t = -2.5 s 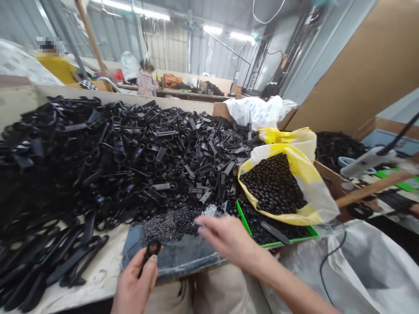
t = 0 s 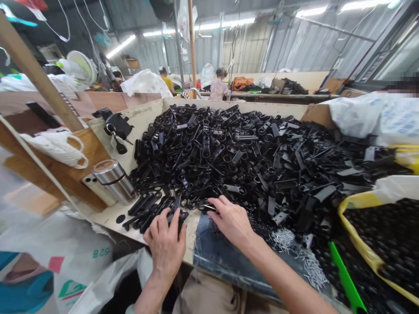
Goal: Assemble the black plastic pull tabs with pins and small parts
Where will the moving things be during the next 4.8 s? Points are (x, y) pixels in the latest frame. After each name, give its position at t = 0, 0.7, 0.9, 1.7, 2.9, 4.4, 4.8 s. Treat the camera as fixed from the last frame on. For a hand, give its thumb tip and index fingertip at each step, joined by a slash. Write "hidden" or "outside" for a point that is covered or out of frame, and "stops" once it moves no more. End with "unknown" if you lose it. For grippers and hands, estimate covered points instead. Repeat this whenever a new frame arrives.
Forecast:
black plastic pull tab with ring end: hidden (234, 257) (221, 242) (230, 259) (238, 276) (228, 295) (237, 257)
thin metal pin tool: (208, 208) hidden hidden hidden hidden hidden (275, 256)
left hand: (183, 222)/(179, 210) (219, 241)/(218, 234) (226, 231)/(230, 240) (242, 251)/(236, 245) (246, 280)/(238, 264) (230, 297)/(229, 286) (235, 257)/(236, 264)
right hand: (211, 213)/(208, 205) (238, 255)/(243, 280) (245, 244)/(245, 252) (247, 262)/(238, 253) (257, 273)/(242, 268) (238, 297)/(227, 267) (275, 256)/(269, 256)

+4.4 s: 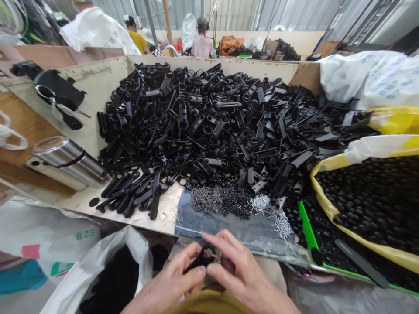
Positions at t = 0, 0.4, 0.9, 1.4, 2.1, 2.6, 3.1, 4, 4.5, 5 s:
black plastic pull tab with ring end: (204, 257) (216, 224) (215, 227) (208, 222) (206, 221) (209, 224) (211, 231) (203, 231) (200, 227) (201, 226)
thin metal pin tool: hidden (249, 219) (223, 213) (249, 215) (241, 214) hidden hidden hidden hidden hidden
left hand: (206, 259)/(207, 249) (214, 224)/(214, 230) (210, 227)/(216, 228) (220, 220)/(219, 227) (222, 221)/(219, 230) (227, 224)/(216, 234) (225, 244)/(222, 233) (205, 237)/(203, 221) (201, 232)/(198, 219) (202, 230)/(200, 218)
right hand: (213, 258)/(204, 235) (249, 220)/(244, 220) (226, 213)/(223, 215) (231, 218)/(229, 223) (225, 221)/(222, 226) (226, 230)/(222, 230) (222, 233)/(218, 231) (220, 244)/(205, 231) (224, 238)/(208, 231) (225, 235)/(211, 227)

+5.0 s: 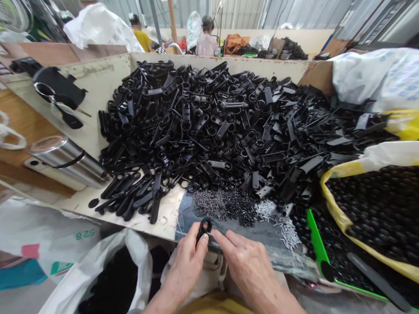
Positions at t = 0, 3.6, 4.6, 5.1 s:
black plastic pull tab with ring end: (202, 232) hidden (209, 222) (207, 220)
thin metal pin tool: hidden (262, 186) (238, 233) (239, 235)
right hand: (228, 243)/(213, 234) (275, 187)/(265, 188) (216, 232)/(211, 220) (214, 230)/(212, 225)

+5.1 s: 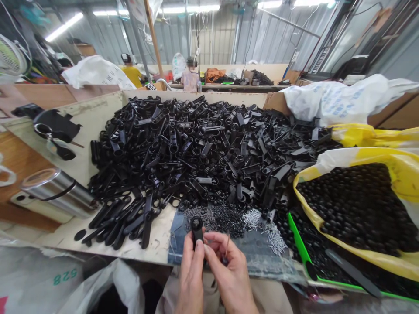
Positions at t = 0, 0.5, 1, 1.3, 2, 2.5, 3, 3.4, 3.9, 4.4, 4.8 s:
black plastic pull tab with ring end: (198, 235) (210, 246) (203, 245) (201, 258) (219, 258) (216, 253) (216, 278) (225, 278) (219, 270) (222, 290) (222, 284)
thin metal pin tool: (227, 247) (223, 244) (219, 242) (215, 249) (245, 259) (240, 252) (237, 278) (250, 272) (237, 266) (250, 283) (246, 269)
right hand: (204, 244)/(203, 241) (207, 249)/(210, 245) (199, 247)/(203, 250) (194, 265)/(193, 263) (214, 266)/(213, 259) (210, 257)/(209, 260) (212, 286)/(211, 289) (218, 286)/(216, 282) (216, 279)/(207, 269) (219, 292)/(205, 278) (219, 293)/(207, 270)

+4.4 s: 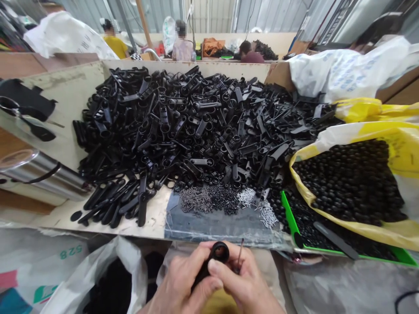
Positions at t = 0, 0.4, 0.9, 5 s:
black plastic pull tab with ring end: (213, 259) (213, 254) (211, 245) (211, 239)
thin metal pin tool: (240, 253) (236, 241) (229, 243) hidden
left hand: (216, 277)/(218, 248) (210, 267)/(219, 248) (203, 259)/(216, 246) (211, 245)/(215, 252)
right hand: (209, 262)/(197, 250) (209, 262)/(200, 243) (200, 253)/(194, 240) unknown

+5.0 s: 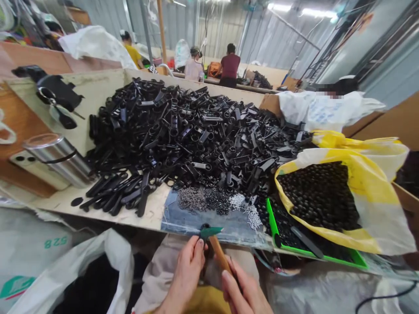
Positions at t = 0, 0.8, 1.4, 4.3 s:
left hand: (204, 238)/(206, 247) (202, 243)/(207, 248) (199, 244)/(206, 245) (130, 183)/(127, 177)

